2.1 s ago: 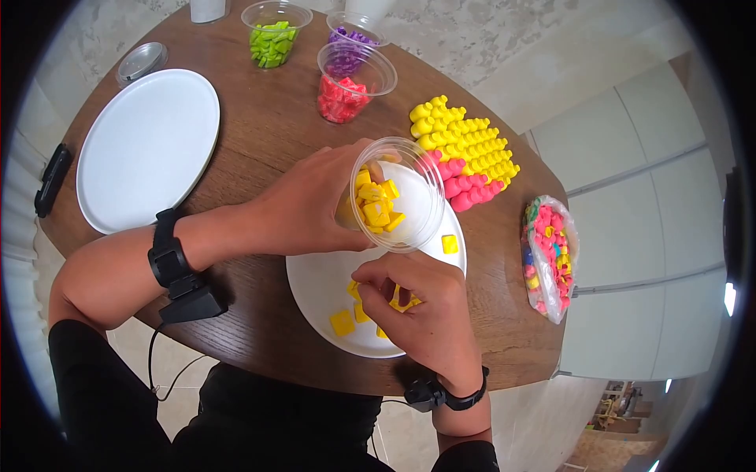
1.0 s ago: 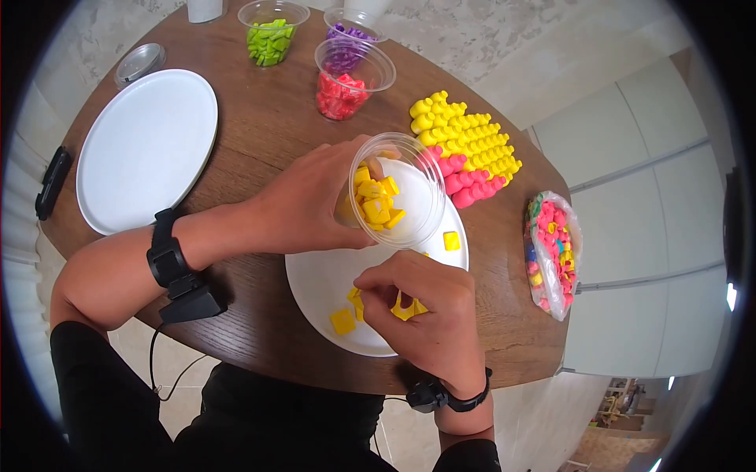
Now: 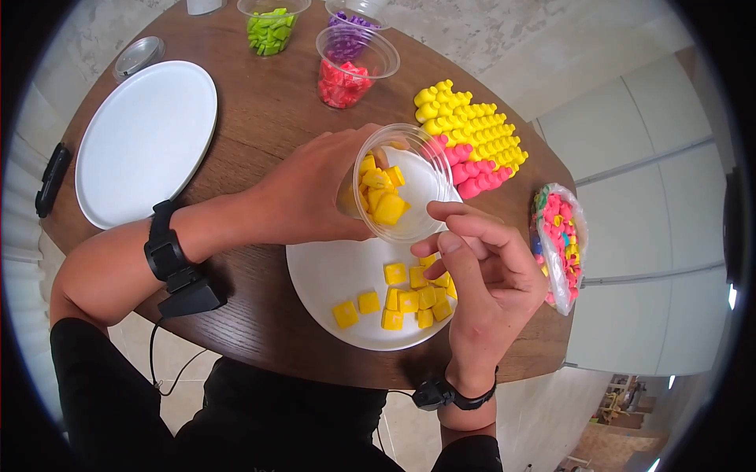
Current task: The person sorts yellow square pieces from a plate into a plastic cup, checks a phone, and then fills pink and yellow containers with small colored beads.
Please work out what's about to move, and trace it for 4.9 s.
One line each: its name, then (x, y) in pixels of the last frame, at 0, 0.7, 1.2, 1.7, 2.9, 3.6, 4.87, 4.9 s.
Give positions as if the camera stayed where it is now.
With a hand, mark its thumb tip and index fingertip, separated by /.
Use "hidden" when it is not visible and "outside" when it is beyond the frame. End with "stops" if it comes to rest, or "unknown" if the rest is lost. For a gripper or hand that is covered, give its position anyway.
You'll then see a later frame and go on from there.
clear plastic cup of yellow tiles: (399, 183) (398, 179) (398, 179) (377, 175) (385, 174) (388, 176) stops
yellow square tile: (391, 209) (390, 207) (388, 205) (375, 203) hidden hidden hidden hidden
yellow square tile: (396, 274) (396, 274) (399, 274) (420, 281) (403, 211) (400, 212) stops
left hand: (369, 228)/(387, 150) (372, 226)/(385, 155) (371, 227)/(385, 155) (368, 227)/(396, 140) (371, 224)/(401, 138) (367, 226)/(402, 139) stops
right hand: (445, 238)/(449, 220) (403, 270)/(411, 257) (393, 276)/(403, 263) (401, 277)/(411, 268) (479, 228)/(484, 215) (448, 250)/(456, 238) (451, 244)/(462, 231) (450, 243)/(461, 229)

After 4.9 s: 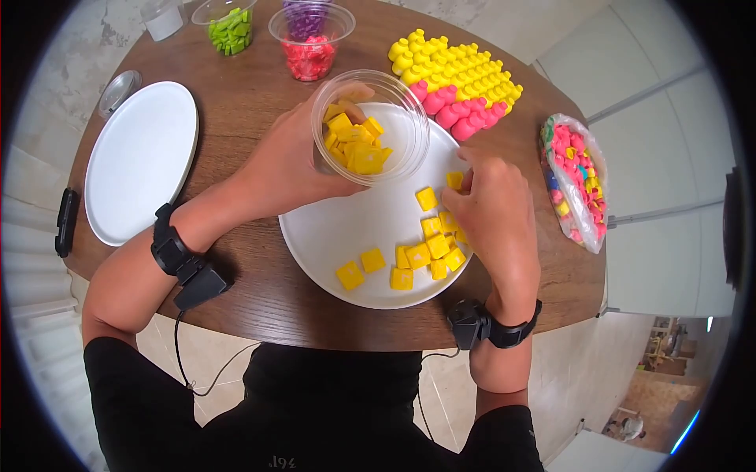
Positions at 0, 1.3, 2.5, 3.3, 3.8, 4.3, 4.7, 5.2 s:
yellow square tile: (455, 181) (454, 131) (367, 160) stops
yellow square tile: (426, 198) (426, 198) (407, 194) (445, 150) (424, 152) (418, 155) (418, 153) (403, 149)
right hand: (450, 187)/(460, 172) (439, 150)/(454, 149) (415, 200)/(422, 191) (463, 154)/(451, 140) (440, 161)/(434, 140) (428, 166)/(425, 147) (419, 173)/(420, 145) (406, 182)/(411, 148)

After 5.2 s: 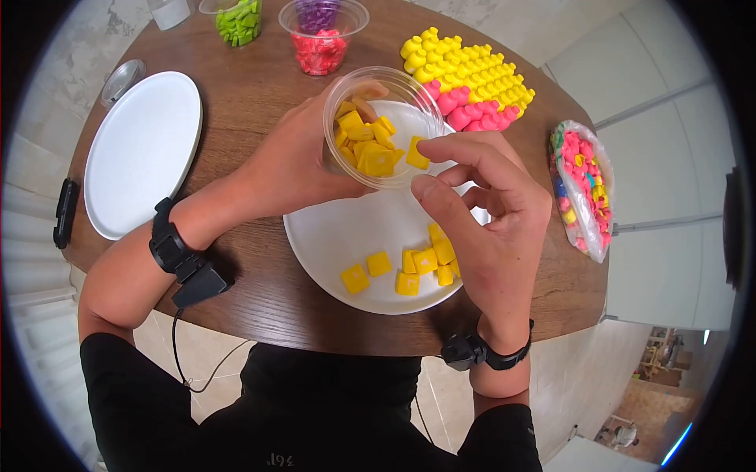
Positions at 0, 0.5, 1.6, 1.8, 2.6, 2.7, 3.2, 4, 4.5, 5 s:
yellow square tile: (436, 232) (436, 232) hidden hidden (452, 190) (460, 181) (460, 159) (428, 160) (419, 165) (421, 165)
right hand: (419, 186)/(425, 151) (428, 179)/(434, 161) (427, 231)/(429, 213) (431, 231)/(430, 214) (466, 182)/(453, 175) (478, 176)/(461, 168) (484, 174)/(470, 152) (438, 186)/(437, 158) (439, 187)/(440, 162) (424, 225)/(433, 208)

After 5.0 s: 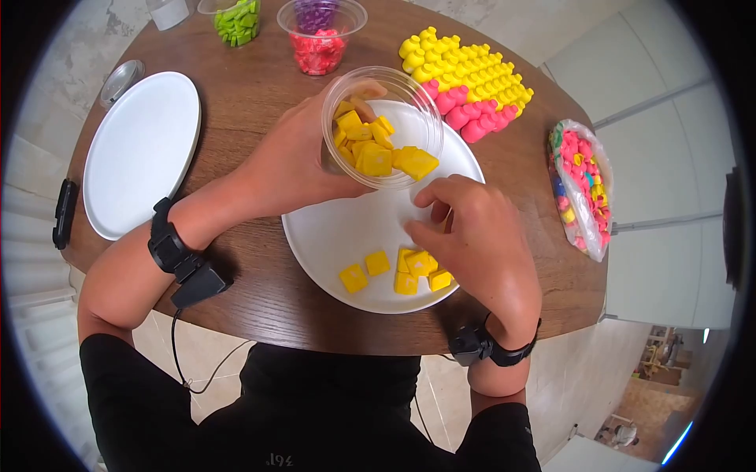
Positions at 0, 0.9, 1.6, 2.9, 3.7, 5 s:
yellow square tile: hidden hidden (446, 178) (416, 169) (419, 157) (390, 161)
right hand: (422, 224)/(431, 207) (435, 229)/(432, 217) (462, 187)/(450, 165) (423, 188)/(426, 163) (427, 181)/(432, 153) (405, 247)/(405, 231)

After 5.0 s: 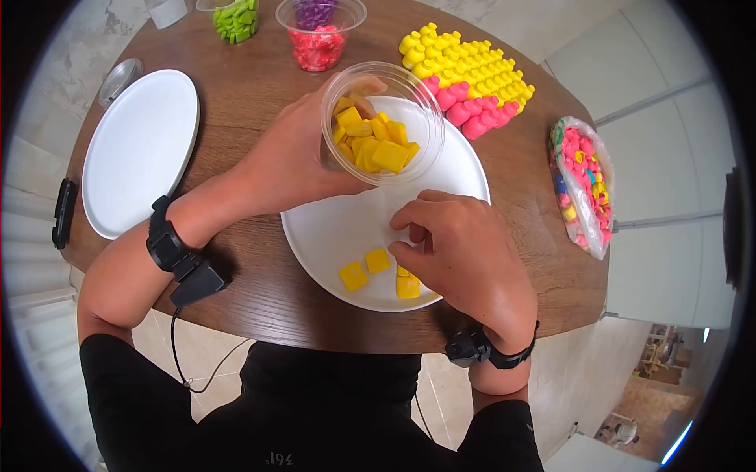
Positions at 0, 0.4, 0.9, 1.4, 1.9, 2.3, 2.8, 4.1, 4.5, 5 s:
yellow square tile: hidden hidden (429, 264) (428, 264) (428, 240) (426, 238) (424, 215) (434, 186) (432, 186) (398, 206)
right hand: (406, 245)/(406, 228) (411, 248)/(418, 249) (419, 261)/(426, 260) (418, 263)/(417, 249) (426, 248)/(421, 231) (425, 247)/(413, 224) (430, 227)/(414, 201) (434, 197)/(432, 174) (430, 197)/(428, 174) (423, 206)/(420, 183)

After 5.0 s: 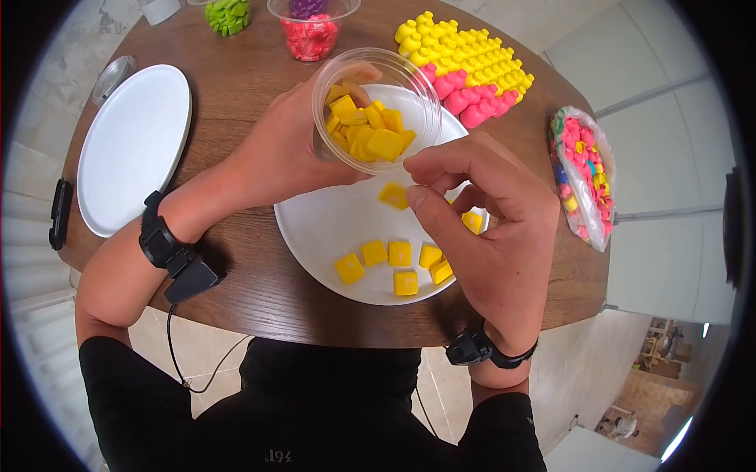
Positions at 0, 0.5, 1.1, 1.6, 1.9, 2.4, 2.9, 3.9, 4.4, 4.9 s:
clear plastic cup of yellow tiles: (376, 112) (376, 112) (368, 112) (318, 98) (318, 100) (314, 105) (324, 103) (324, 103) (362, 118) (384, 127)
yellow square tile: (395, 196) (370, 208) (370, 208) (374, 195) (379, 195) (411, 144) hidden hidden hidden hidden
yellow square tile: hidden hidden hidden hidden hidden hidden hidden hidden (515, 109) (415, 125)
left hand: (358, 172)/(375, 79) (359, 174)/(374, 77) (369, 169)/(381, 74) (335, 146)/(331, 58) (332, 143)/(335, 61) (324, 152)/(327, 70) (322, 156)/(342, 65) (328, 160)/(337, 64) (367, 175)/(386, 76) (367, 186)/(390, 86)
right hand: (420, 196)/(416, 171) (422, 191)/(417, 173) (390, 213)/(388, 197) (392, 213)/(407, 204) (396, 214)/(417, 211) (448, 154)/(454, 162) (461, 181)/(466, 183) (470, 131)/(473, 136) (514, 119)/(532, 105) (452, 125)/(459, 114)

